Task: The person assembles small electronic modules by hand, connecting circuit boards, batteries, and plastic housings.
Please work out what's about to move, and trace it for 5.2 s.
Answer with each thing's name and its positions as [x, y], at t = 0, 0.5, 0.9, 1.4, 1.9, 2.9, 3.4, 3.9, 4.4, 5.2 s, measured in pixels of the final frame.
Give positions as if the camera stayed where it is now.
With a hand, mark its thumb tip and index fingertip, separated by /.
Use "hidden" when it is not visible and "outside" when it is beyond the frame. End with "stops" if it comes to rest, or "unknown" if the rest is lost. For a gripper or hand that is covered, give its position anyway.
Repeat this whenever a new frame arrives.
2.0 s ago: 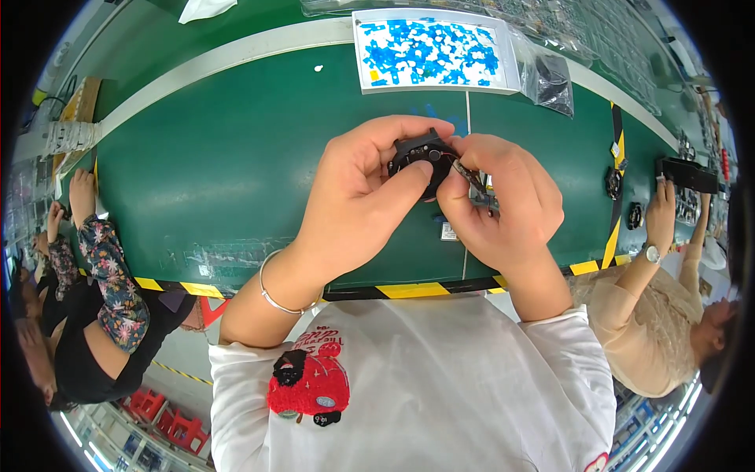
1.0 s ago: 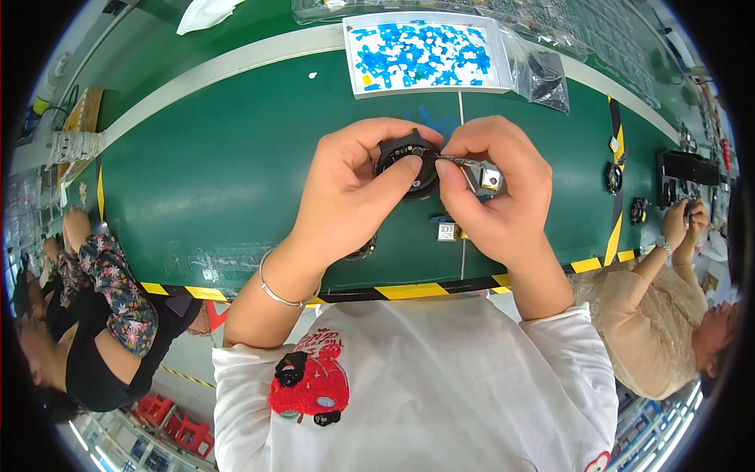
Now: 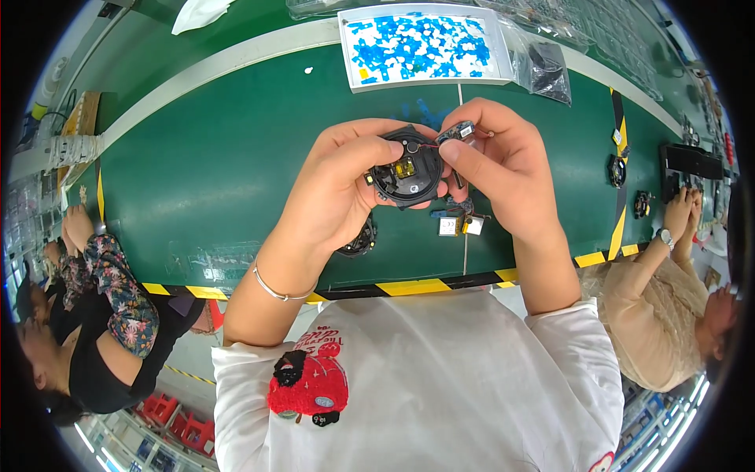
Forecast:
round black watch housing: [406, 168] [401, 173] [418, 172] [407, 182] [410, 180] [404, 182] [414, 171] [399, 177] [361, 153] [405, 160]
circuit board with wired battery: [457, 133] [452, 146] [473, 143] [468, 158] [454, 151] [446, 140] [394, 116] [380, 124] [342, 97] [430, 117]
left hand: [395, 144]/[433, 139] [404, 152]/[427, 143] [421, 172]/[442, 146] [402, 184]/[427, 161] [395, 164]/[423, 147] [399, 156]/[417, 144] [420, 140]/[431, 131] [408, 142]/[416, 130] [374, 113]/[374, 115] [410, 162]/[421, 127]
right hand: [445, 146]/[441, 135] [441, 158]/[439, 149] [468, 154]/[462, 124] [469, 163]/[452, 117] [458, 174]/[448, 125] [458, 169]/[455, 107] [454, 142]/[445, 125] [444, 155]/[445, 133] [464, 123]/[454, 111] [440, 161]/[441, 147]

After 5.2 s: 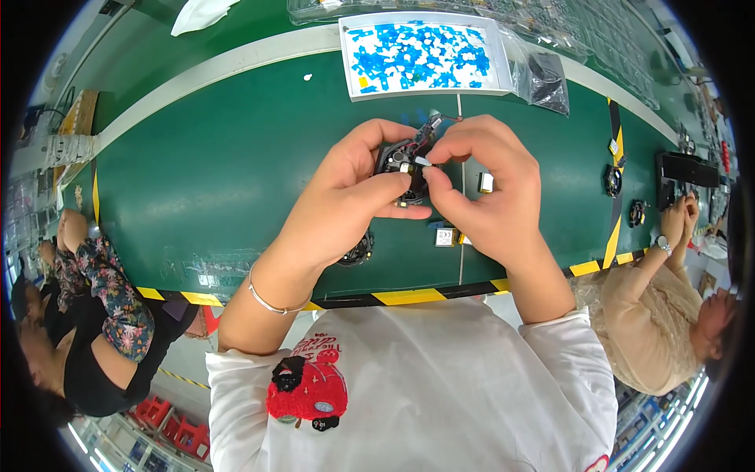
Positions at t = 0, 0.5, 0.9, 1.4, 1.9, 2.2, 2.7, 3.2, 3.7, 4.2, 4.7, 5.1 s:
round black watch housing: [403, 172] [407, 175] [393, 162] [408, 189] [610, 181] stops
circuit board with wired battery: [428, 129] [431, 127] [400, 112] [422, 147] [615, 175] [605, 191] stops
circuit board with wired battery: [465, 228] [465, 228] [465, 228] [465, 228] [471, 221] [440, 205] [424, 189] [425, 197] [429, 203] [426, 204] [403, 186] [395, 158]
circuit board with wired battery: [445, 232] [445, 232] [445, 232] [445, 232] [445, 232] hidden hidden hidden hidden hidden [419, 232] [445, 227]
left hand: [408, 174]/[419, 138] [405, 176]/[423, 141] [401, 138]/[412, 130] [433, 178]/[437, 172] [444, 219]/[448, 212] [431, 205]/[442, 200] [420, 186]/[429, 181] [426, 192]/[430, 191] [425, 190]/[433, 194] [423, 187]/[434, 196] [394, 156]/[405, 169] [377, 139]/[402, 129]
right hand: [437, 173]/[439, 159] [435, 165]/[434, 157] [453, 157]/[440, 154] [441, 149]/[430, 136] [618, 185]/[624, 180] [466, 216]/[465, 187] [434, 165]/[429, 161] [442, 178]/[445, 167] [472, 128]/[471, 121] [478, 114]/[472, 99] [430, 219]/[399, 154] [465, 181]/[459, 153]

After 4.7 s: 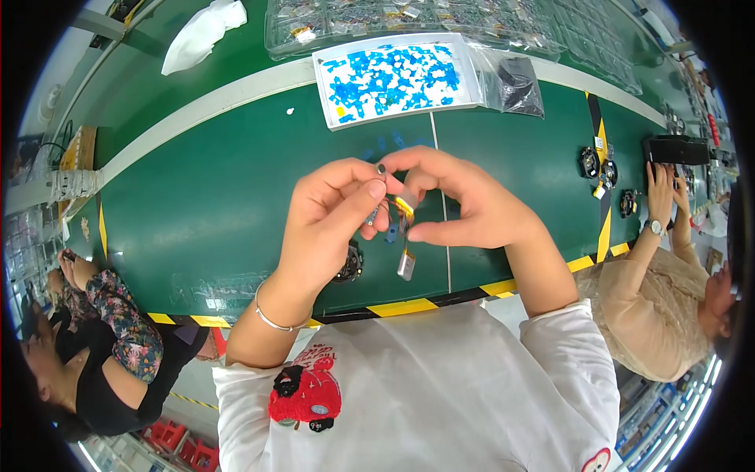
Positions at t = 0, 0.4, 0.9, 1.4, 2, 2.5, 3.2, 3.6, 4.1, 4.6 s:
round black watch housing: [346, 262] [346, 262] [341, 260] [361, 181] [368, 191] [368, 200] [378, 216] [373, 218] [367, 211] [369, 221]
circuit board with wired battery: [387, 206] [377, 182] [453, 166] [454, 162] [419, 188] [424, 198] [419, 184] [415, 189] [403, 177] [378, 174]
circuit board with wired battery: [405, 248] [427, 242] stops
left hand: [376, 180]/[388, 191] [359, 166]/[383, 154] [339, 260]/[344, 219] [370, 179]/[368, 172] [378, 192]/[393, 169] [392, 195]/[399, 185] [384, 204]/[395, 188] [382, 206]/[386, 191] [374, 194]/[380, 189] [396, 197]/[389, 210]
right hand: [416, 234]/[382, 178] [452, 195]/[444, 169] [453, 149]/[449, 147] [443, 170]/[435, 138] [412, 205]/[395, 171] [417, 202]/[400, 177] [414, 201]/[393, 164] [409, 203]/[389, 169] [431, 181]/[416, 167] [419, 182]/[414, 171]

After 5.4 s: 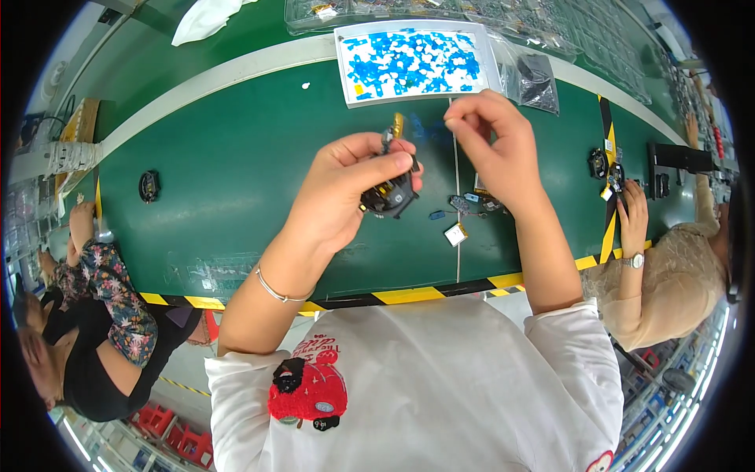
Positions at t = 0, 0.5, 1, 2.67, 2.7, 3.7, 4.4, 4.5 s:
round black watch housing: [388, 189] [382, 183] [392, 190] [401, 171] [392, 171] [582, 144] stops
circuit board with wired battery: [393, 133] [383, 130] [395, 136] [411, 124] [407, 124] [601, 142] stops
circuit board with wired battery: [457, 221] [457, 221] [457, 221] hidden hidden [465, 229] [433, 202] [432, 200]
left hand: [405, 157]/[409, 152] [394, 145]/[395, 146] [400, 158]/[408, 152] [400, 167]/[407, 128] [394, 158]/[401, 123] [455, 217]/[469, 207] [435, 199]/[449, 188] [430, 200]/[445, 191]
right hand: [454, 124]/[456, 117] [430, 167]/[429, 139] [429, 172]/[433, 161] [436, 177]/[428, 163] [436, 178]/[426, 163] [599, 109]/[608, 98] [464, 190]/[452, 177] [462, 192]/[450, 179]

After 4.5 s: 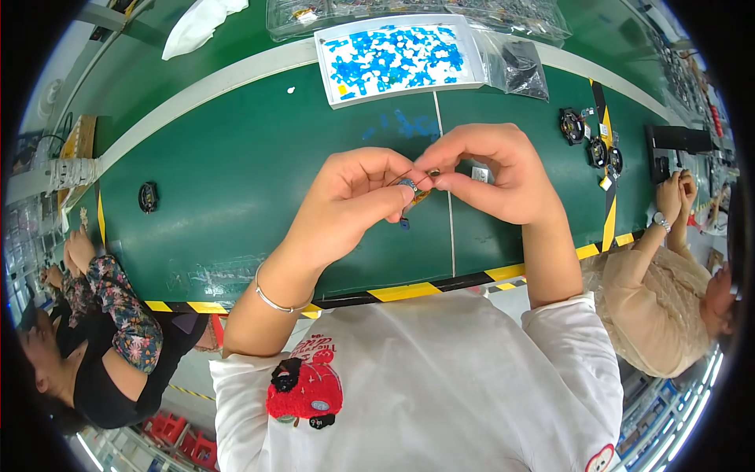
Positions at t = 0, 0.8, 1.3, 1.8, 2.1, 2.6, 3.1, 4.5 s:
circuit board with wired battery: [410, 191] [403, 180] [406, 181] [408, 186] [408, 185] [389, 148] [460, 144] [481, 158]
round black watch housing: [147, 197] [147, 197] [147, 197] [147, 197] [147, 197] [147, 197] [147, 197] [401, 157]
left hand: [408, 191]/[424, 181] [402, 179]/[418, 167] [411, 182]/[424, 172] [404, 169]/[418, 166] [408, 173]/[420, 170] [380, 147]/[397, 130] [152, 175]/[142, 169] [410, 155]/[420, 134]
right hand: [442, 181]/[427, 169] [422, 161]/[417, 152] [470, 96]/[464, 85] [430, 159]/[429, 151] [431, 160]/[428, 151] [418, 157]/[408, 133] [470, 143]/[462, 134] [463, 164]/[465, 150]

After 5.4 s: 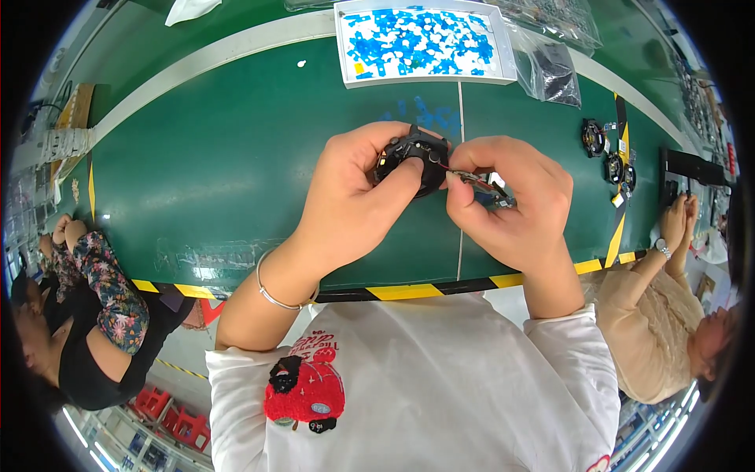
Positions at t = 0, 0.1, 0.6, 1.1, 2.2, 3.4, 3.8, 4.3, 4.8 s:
circuit board with wired battery: [481, 185] [481, 185] [475, 187] [468, 186] [464, 157] [450, 139] [414, 136] [389, 113] [359, 98]
round black watch housing: [415, 162] [415, 162] [412, 162] [404, 159] [420, 187] [413, 171] [396, 176] [394, 164] [363, 145]
left hand: [416, 165]/[436, 156] [417, 165]/[438, 156] [417, 164]/[436, 161] [425, 164]/[425, 158] [423, 177]/[432, 170] [421, 154]/[422, 160] [433, 163]/[423, 166] [411, 131]/[411, 125] [382, 110]/[384, 112]
right hand: [455, 176]/[465, 168] [456, 178]/[465, 169] [453, 178]/[461, 170] [453, 176]/[453, 169] [451, 178]/[451, 157] [478, 139]/[461, 127] [464, 144]/[465, 132] [438, 146]/[438, 143] [460, 137]/[453, 128]

